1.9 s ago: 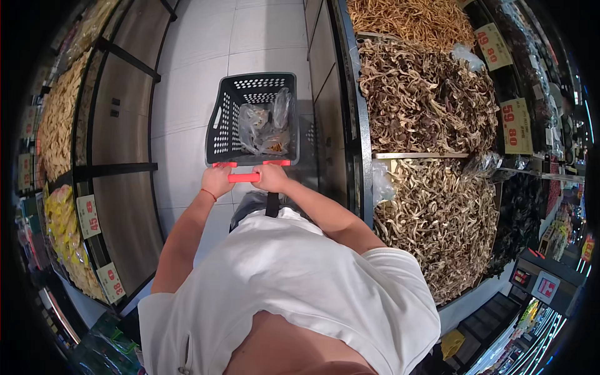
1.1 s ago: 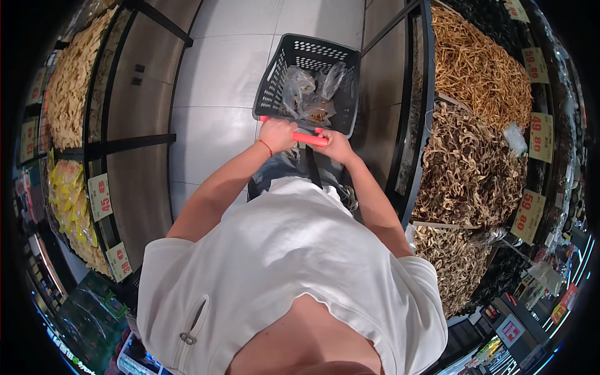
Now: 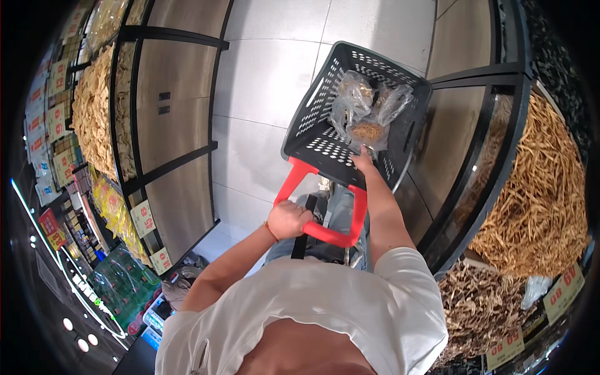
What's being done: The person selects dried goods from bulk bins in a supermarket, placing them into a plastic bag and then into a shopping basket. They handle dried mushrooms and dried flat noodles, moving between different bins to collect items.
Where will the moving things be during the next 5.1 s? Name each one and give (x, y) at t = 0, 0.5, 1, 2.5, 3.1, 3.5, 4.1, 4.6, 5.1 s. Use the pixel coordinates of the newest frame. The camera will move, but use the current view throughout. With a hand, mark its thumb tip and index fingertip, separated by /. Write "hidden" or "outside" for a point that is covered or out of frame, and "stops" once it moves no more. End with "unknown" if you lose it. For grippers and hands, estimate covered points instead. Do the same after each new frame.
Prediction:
black shopping basket with red handle: (357, 117) (368, 108) (375, 116) (497, 321) stops
clear plastic bag: (367, 133) (368, 132) (368, 127) (503, 228) (541, 205) (541, 208) (580, 219) (585, 211) (579, 212)
portion of orange dried strips: (367, 132) (366, 134) (364, 127) (465, 223) (517, 182) (522, 191) (568, 211) (572, 204) (567, 206)
left hand: (311, 218)/(302, 220) (302, 220)/(303, 217) (316, 197)/(305, 195) (505, 219)/(489, 215) (557, 195)/(545, 189) (568, 217)/(558, 215) unknown
right hand: (349, 154)/(362, 142) (366, 137)/(363, 137) (384, 143)/(379, 140) unknown

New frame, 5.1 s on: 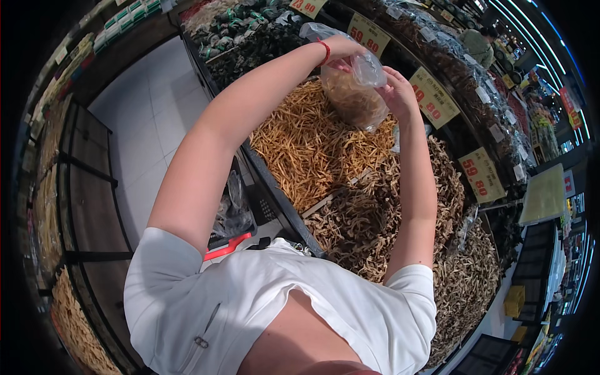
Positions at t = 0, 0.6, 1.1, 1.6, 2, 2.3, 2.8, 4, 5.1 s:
clear plastic bag: (354, 84) (364, 70) (352, 56) (349, 44) (343, 42) (335, 41) (320, 46) (171, 203) (168, 204)
portion of orange dried strips: (354, 97) (358, 91) (346, 87) (350, 80) hidden hidden hidden hidden hidden
left hand: (369, 44)/(356, 58) outside/(361, 10) outside outside outside outside outside (122, 182)/(127, 170) (120, 189)/(129, 172)
right hand: (384, 70)/(382, 67) (378, 95)/(384, 93) (379, 91)/(384, 91) (375, 90)/(385, 91) (350, 92)/(371, 86) (344, 98)/(364, 89) unknown

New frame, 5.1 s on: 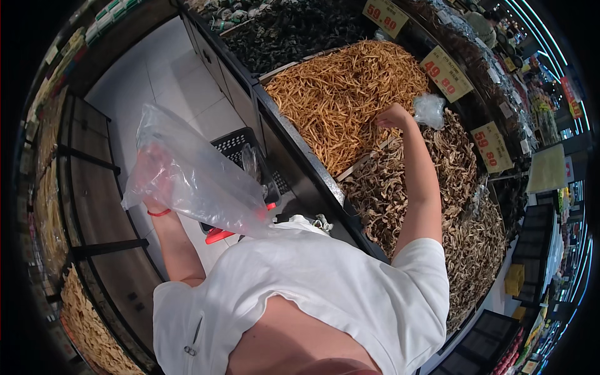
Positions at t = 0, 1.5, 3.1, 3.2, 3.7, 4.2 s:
clear plastic bag: (195, 176) (183, 184) (279, 197) (285, 202) (296, 193) (285, 213)
left hand: (139, 166)/(148, 147) (140, 180)/(146, 160) (266, 212)/(272, 175) (288, 220)/(292, 183) (254, 160)/(251, 166) (330, 237)/(319, 251)
right hand: (377, 119)/(382, 121) (358, 91)/(366, 74) (288, 203)/(289, 199) (281, 207)/(282, 204) (352, 203)/(355, 201) (289, 199)/(287, 192)

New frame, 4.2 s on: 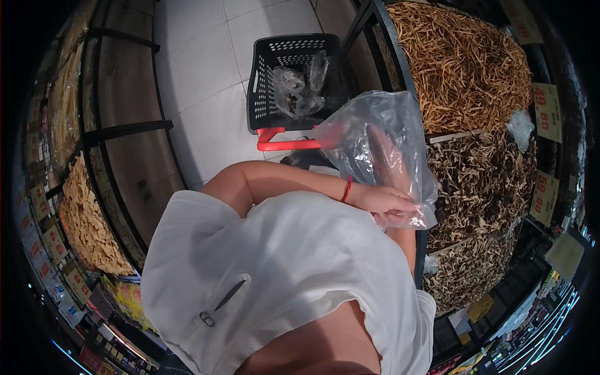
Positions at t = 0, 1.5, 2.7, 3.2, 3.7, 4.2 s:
clear plastic bag: (377, 155) (477, 168) (494, 185) (494, 186) (496, 193) (492, 186)
handful of dried brown mushrooms: hidden hidden (513, 213) (526, 236) (476, 183) hidden
left hand: (415, 208)/(400, 217) (481, 140)/(492, 122) (497, 166)/(504, 149) (498, 165)/(506, 152) (500, 178)/(506, 174) (498, 166)/(503, 155)
right hand: (384, 140)/(381, 130) (467, 203)/(468, 188) (510, 213)/(520, 209) (522, 234)/(526, 236) (473, 189)/(479, 179) (502, 198)/(514, 196)

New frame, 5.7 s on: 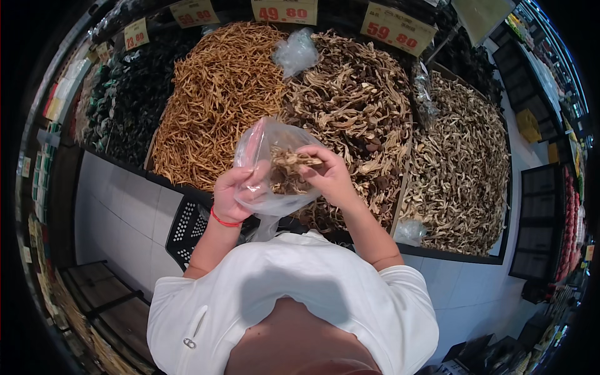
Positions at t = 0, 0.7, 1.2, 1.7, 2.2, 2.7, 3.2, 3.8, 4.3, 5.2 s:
handful of dried brown mushrooms: hidden hidden (352, 102) (375, 99) (398, 90) (384, 101) (286, 177) (278, 178) hidden hidden
left hand: (246, 169)/(262, 133) (240, 171)/(257, 137) (240, 171)/(256, 136) (242, 171)/(258, 135) (244, 171)/(259, 133) (245, 166)/(260, 133) (252, 173)/(268, 144) (235, 172)/(250, 153) (242, 170)/(258, 142) (245, 170)/(260, 134)
right hand: (298, 174)/(295, 155) (349, 128)/(346, 95) (348, 120)/(352, 95) (362, 102)/(371, 91) (406, 83)/(397, 80) (393, 97)/(382, 84) (278, 199)/(272, 174) (303, 180)/(295, 162) (356, 133)/(367, 114) (379, 103)/(396, 87)

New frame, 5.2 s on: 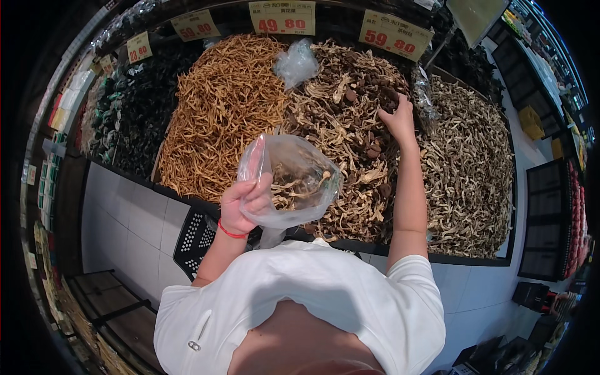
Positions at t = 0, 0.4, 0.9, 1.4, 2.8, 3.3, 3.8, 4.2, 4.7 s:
handful of dried brown mushrooms: (390, 99) (397, 96) (408, 91) (411, 77) (289, 172) hidden hidden hidden hidden
handful of dried brown mushrooms: hidden hidden hidden hidden hidden hidden hidden (394, 145) (397, 159)
left hand: (249, 182)/(263, 146) (249, 184)/(262, 146) (251, 182)/(264, 146) (251, 181)/(266, 152) (250, 189)/(265, 159) (236, 180)/(254, 164) (240, 187)/(255, 152) (243, 186)/(259, 155) (246, 186)/(262, 152)
right hand: (380, 111)/(396, 94) (386, 102)/(399, 88) (397, 94)/(404, 90) (403, 80)/(407, 76) (295, 199)/(286, 162) (373, 184)/(368, 165) (405, 146)/(405, 140) (386, 145)/(402, 133) (390, 163)/(398, 145)

